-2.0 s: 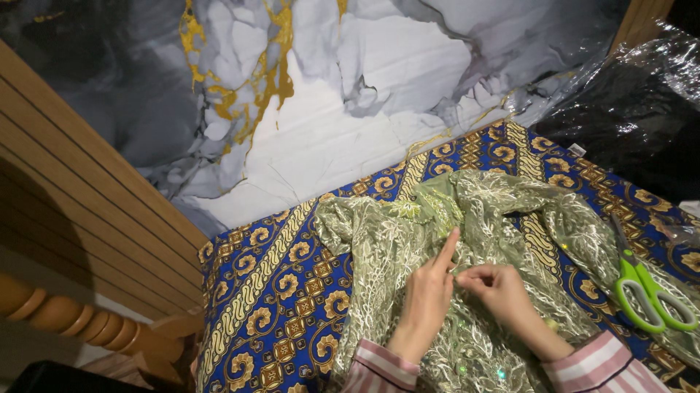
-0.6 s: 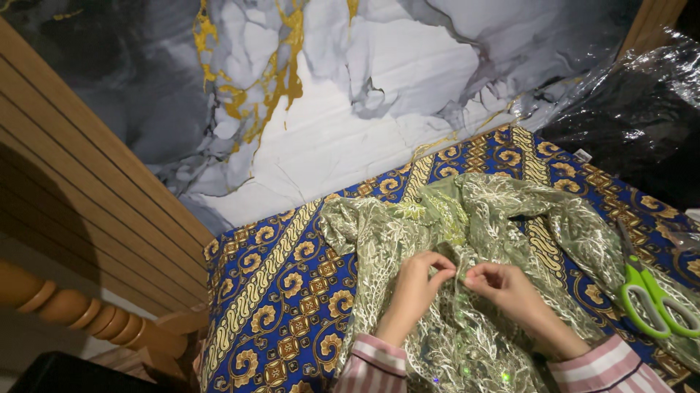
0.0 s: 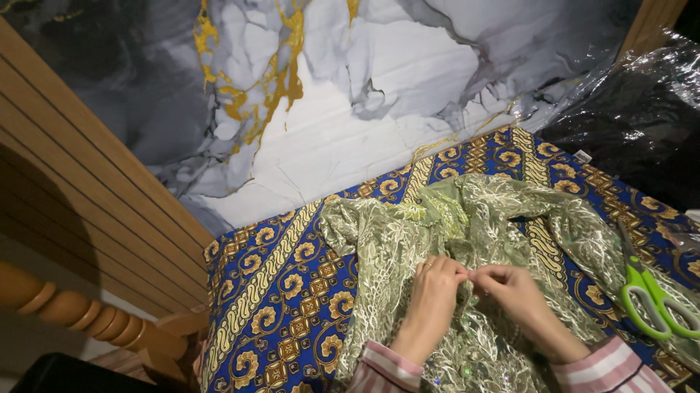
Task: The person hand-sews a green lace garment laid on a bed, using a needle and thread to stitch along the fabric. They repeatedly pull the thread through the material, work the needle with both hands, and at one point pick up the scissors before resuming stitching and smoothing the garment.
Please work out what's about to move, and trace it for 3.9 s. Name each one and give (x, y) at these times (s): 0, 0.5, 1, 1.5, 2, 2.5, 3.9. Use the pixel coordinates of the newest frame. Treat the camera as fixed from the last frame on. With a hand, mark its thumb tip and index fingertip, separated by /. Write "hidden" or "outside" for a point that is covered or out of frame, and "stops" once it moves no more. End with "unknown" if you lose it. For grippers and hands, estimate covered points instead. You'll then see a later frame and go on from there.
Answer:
sewing needle with thread: (469, 275) (475, 260) (468, 266) (514, 241) (511, 240) (478, 280) (537, 241)
left hand: (463, 277)/(460, 275) (452, 259)/(452, 257) (460, 266)/(451, 260) (479, 296)/(483, 286) (472, 292)/(474, 285) (470, 295)/(473, 285) (476, 302)/(465, 293)
right hand: (475, 276)/(468, 282) (483, 264)/(482, 262) (478, 271)/(471, 264) (521, 244)/(514, 239) (515, 242)/(509, 240) (489, 282)/(486, 274) (547, 235)/(536, 237)

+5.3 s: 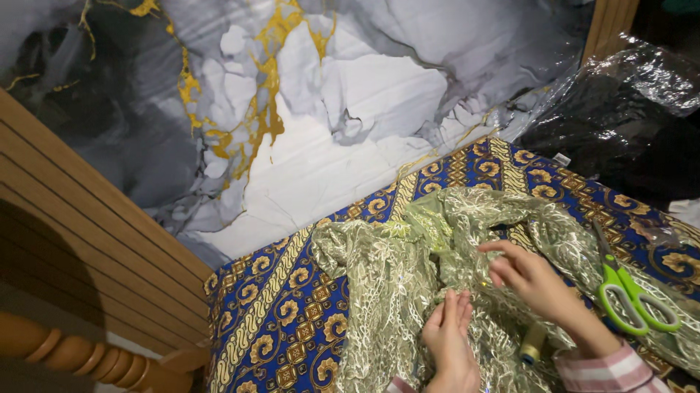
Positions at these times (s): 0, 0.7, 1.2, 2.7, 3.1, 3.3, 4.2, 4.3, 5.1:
sewing needle with thread: (487, 265) (466, 295) (468, 292) (464, 292) (492, 256) (511, 254) (541, 228) (507, 249) (475, 298)
left hand: (449, 293)/(460, 294) (452, 291)/(466, 293) (450, 290)/(464, 293) (464, 297)/(475, 299) (466, 300)/(479, 303) (460, 300)/(470, 310) (456, 298)/(467, 308) (457, 297)/(469, 307) (454, 295)/(466, 302)
right hand: (496, 267)/(484, 254) (476, 298)/(471, 297) (477, 299)/(475, 298) (473, 301)/(462, 291) (505, 248)/(499, 256) (528, 233)/(524, 234) (552, 225)/(546, 227) (512, 252)/(506, 253) (486, 305)/(480, 299)

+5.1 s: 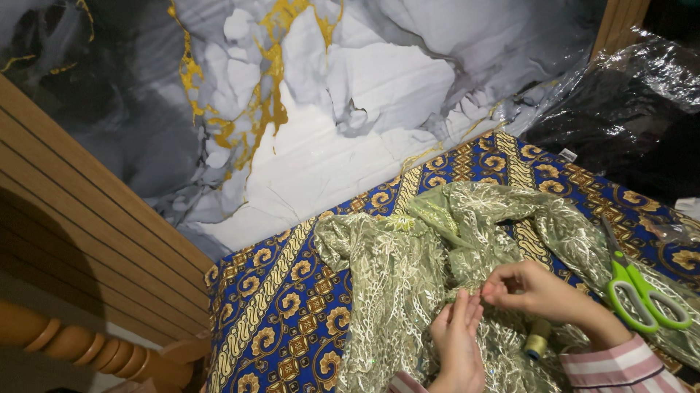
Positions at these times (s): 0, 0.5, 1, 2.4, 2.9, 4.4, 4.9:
sewing needle with thread: (480, 295) (480, 295) (478, 296) (518, 237) (487, 289) (496, 256) (484, 277)
left hand: (459, 292)/(471, 298) (459, 292)/(472, 300) (459, 293)/(471, 300) (461, 294)/(473, 302) (459, 294)/(473, 303) (482, 287)/(500, 313) (464, 279)/(471, 279)
right hand: (491, 301)/(485, 296) (489, 302)/(483, 297) (486, 301)/(481, 296) (520, 247)/(523, 229) (494, 297)/(495, 295) (502, 257)/(498, 260) (492, 277)/(489, 279)

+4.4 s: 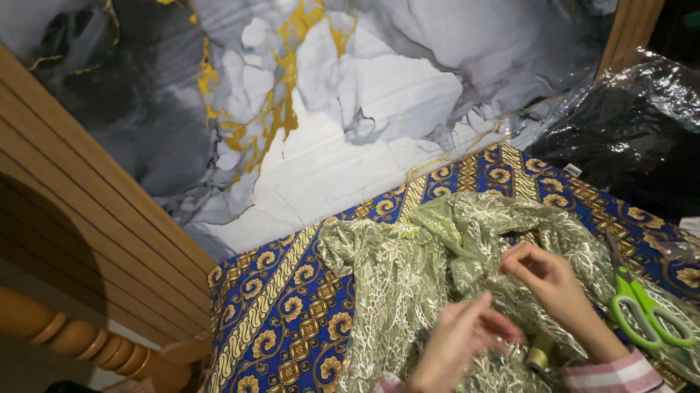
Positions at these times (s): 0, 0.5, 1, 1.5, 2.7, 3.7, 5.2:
sewing needle with thread: (502, 265) (489, 286) (537, 244) (575, 228) (470, 296) (479, 302) (478, 306)
left hand: (488, 295)/(505, 322) (470, 286)/(477, 287) (448, 275)/(455, 282) (444, 273)/(427, 252) (463, 308)/(470, 304) stops
right hand: (508, 266)/(504, 269) (498, 287)/(494, 288) (542, 246)/(544, 243) (591, 228)/(586, 236) (478, 297)/(470, 288) (485, 305)/(485, 303) (496, 310)/(480, 302)

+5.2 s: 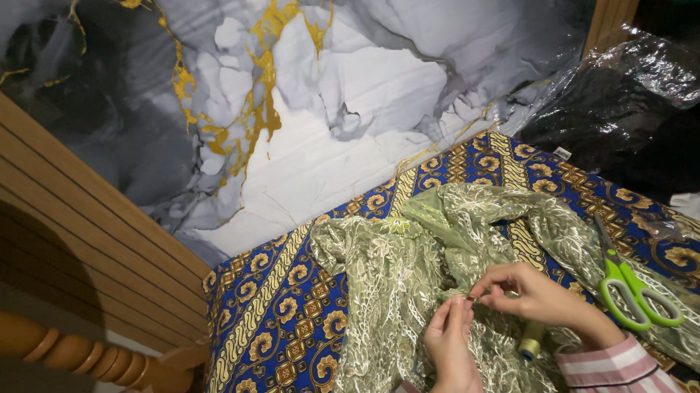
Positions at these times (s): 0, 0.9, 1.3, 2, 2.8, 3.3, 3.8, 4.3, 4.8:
sewing needle with thread: (470, 298) (467, 295) (463, 295) (469, 290) (469, 293) (492, 255) (530, 242) (563, 234) (482, 296)
left hand: (455, 300)/(461, 297) (454, 296)/(468, 301) (453, 295)/(465, 299) (455, 294)/(466, 300) (474, 305)/(482, 306) (469, 301)/(479, 309) (464, 300)/(476, 307) (462, 297)/(474, 304) (453, 295)/(464, 302)
right hand: (488, 302)/(472, 295) (476, 294)/(473, 298) (468, 294)/(469, 293) (476, 297)/(463, 281) (472, 295)/(472, 293) (498, 248)/(493, 253) (544, 222)/(543, 224) (580, 214)/(582, 215) (489, 300)/(485, 301)

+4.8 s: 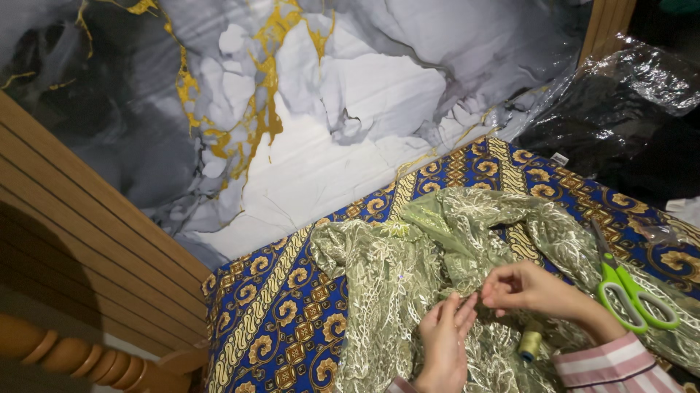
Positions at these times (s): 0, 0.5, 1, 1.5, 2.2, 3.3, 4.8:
sewing needle with thread: (480, 298) (480, 294) (476, 275) (539, 231) (481, 292) (474, 288) (466, 274)
left hand: (451, 296)/(462, 303) (451, 296)/(462, 300) (453, 299)/(464, 300) (455, 299)/(465, 301) (454, 297)/(465, 300) (461, 300)/(470, 303) (480, 305)/(486, 331)
right hand: (487, 302)/(483, 303) (483, 297)/(492, 291) (479, 283)/(468, 264) (552, 225)/(542, 217) (486, 295)/(485, 287) (477, 294)/(474, 284) (472, 280)/(472, 272)

